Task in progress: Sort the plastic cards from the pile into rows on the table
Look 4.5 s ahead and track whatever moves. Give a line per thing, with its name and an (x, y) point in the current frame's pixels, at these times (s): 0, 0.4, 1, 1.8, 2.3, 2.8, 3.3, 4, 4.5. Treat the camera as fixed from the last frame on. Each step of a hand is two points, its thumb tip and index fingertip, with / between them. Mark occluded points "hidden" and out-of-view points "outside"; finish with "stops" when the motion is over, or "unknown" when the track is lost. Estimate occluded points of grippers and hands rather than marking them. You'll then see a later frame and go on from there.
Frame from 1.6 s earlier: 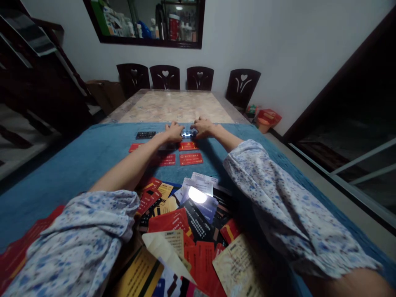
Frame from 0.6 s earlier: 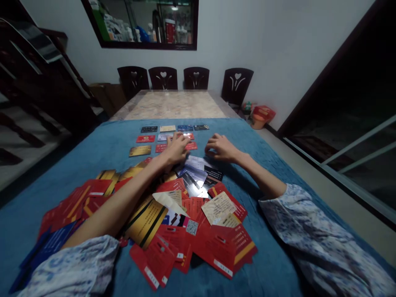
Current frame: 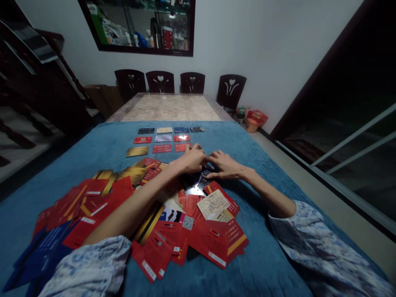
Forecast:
black card with white text: (210, 167) (212, 165) (213, 166) (210, 159) (210, 157) (211, 157) (211, 156) (205, 153) (194, 151)
left hand: (201, 165)/(204, 168) (205, 168)/(208, 170) (207, 170)/(209, 167) (198, 159)/(207, 156) (199, 161)/(209, 152) (199, 162)/(208, 152) (201, 163)/(206, 150) (194, 160)/(200, 152) (183, 158)/(189, 150)
right hand: (205, 178)/(204, 165) (211, 172)/(209, 162) (213, 178)/(209, 165) (220, 159)/(213, 160) (218, 159)/(211, 153) (216, 165)/(212, 152) (219, 162)/(213, 150) (212, 160)/(209, 150) (201, 158)/(197, 148)

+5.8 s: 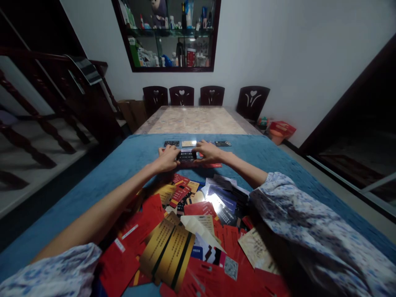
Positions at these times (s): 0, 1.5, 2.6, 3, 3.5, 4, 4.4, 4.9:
black card with white text: (187, 155) (171, 144) (172, 143) (170, 146) stops
left hand: (177, 163)/(182, 156) (165, 148)/(168, 146) (164, 149)/(168, 143) (160, 153)/(163, 146) (151, 167)/(155, 159) (128, 190)/(133, 182) (113, 220)/(98, 224) (121, 213)/(114, 215)

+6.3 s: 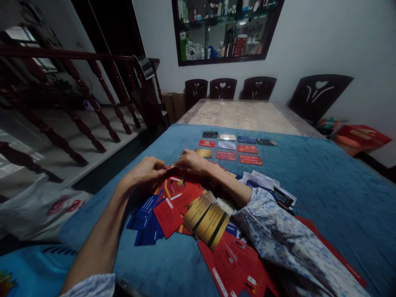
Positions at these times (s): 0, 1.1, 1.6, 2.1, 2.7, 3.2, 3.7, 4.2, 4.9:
red card with white text: (171, 168) (171, 163) (171, 163) (173, 163) (181, 157) (202, 154) (220, 152) (228, 153) (227, 153)
left hand: (167, 172)/(167, 177) (165, 166)/(172, 160) (166, 168)/(168, 159) (168, 170)/(169, 160) (173, 165)/(176, 154) (194, 159)/(198, 152) (211, 157)/(214, 153) (217, 158)/(221, 155) (217, 158)/(218, 156)
right hand: (177, 168)/(177, 171) (182, 164)/(175, 158) (183, 166)/(176, 157) (182, 168)/(178, 156) (189, 163)/(186, 152) (210, 160)/(209, 152) (227, 158)/(226, 152) (234, 160)/(234, 154) (234, 160)/(232, 155)

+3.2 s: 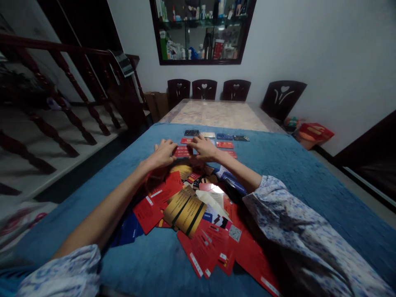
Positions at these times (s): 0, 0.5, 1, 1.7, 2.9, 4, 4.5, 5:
red card with white text: (182, 152) (199, 149) (206, 150) (206, 150) stops
left hand: (175, 158)/(179, 150) (191, 154)/(194, 151) (198, 155)/(201, 153) (197, 155)/(199, 153) (198, 154)/(201, 153) (220, 166)/(225, 163) (226, 175)/(229, 172) (225, 171)/(234, 172)
right hand: (190, 157)/(189, 150) (207, 155)/(205, 150) (213, 156)/(213, 151) (213, 156)/(212, 152) (212, 154)/(213, 151) (243, 170)/(239, 166) (236, 183)/(232, 173) (241, 173)/(235, 167)

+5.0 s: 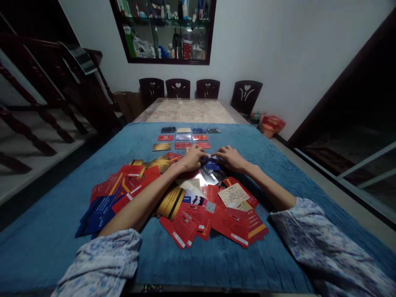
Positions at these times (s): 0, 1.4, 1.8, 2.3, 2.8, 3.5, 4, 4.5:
dark blue card with stripe: (211, 164) (213, 160) (214, 158) (211, 156) stops
left hand: (201, 161)/(209, 161) (205, 164)/(207, 164) (211, 162)/(207, 161) (203, 154)/(203, 157) (202, 153)/(204, 153) (200, 153)/(207, 145) (199, 158)/(206, 149) (199, 158)/(205, 149)
right hand: (215, 161)/(210, 157) (211, 165)/(210, 157) (207, 164)/(209, 155) (216, 159)/(210, 152) (217, 155)/(213, 155) (219, 153)/(213, 148) (218, 157)/(211, 148) (218, 159)/(210, 147)

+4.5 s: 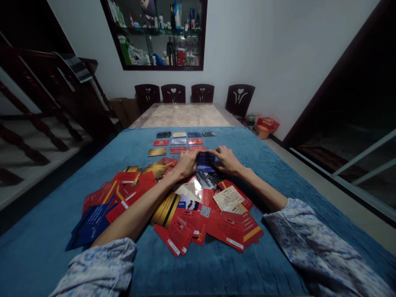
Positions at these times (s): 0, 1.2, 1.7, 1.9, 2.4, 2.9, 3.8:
dark blue card with stripe: (205, 158) (203, 150) (200, 144) (199, 142) (197, 138) (196, 134) (195, 136)
left hand: (194, 162)/(200, 153) (194, 156)/(196, 149) (192, 149)/(195, 145) (191, 147)/(193, 143) (190, 142)/(192, 139) (190, 138)/(192, 136) (189, 138)/(190, 137)
right hand: (214, 163)/(205, 151) (210, 156)/(207, 145) (208, 149)/(204, 140) (206, 147)/(203, 139) (204, 142)/(202, 136) (202, 139)/(200, 134) (201, 137)/(199, 134)

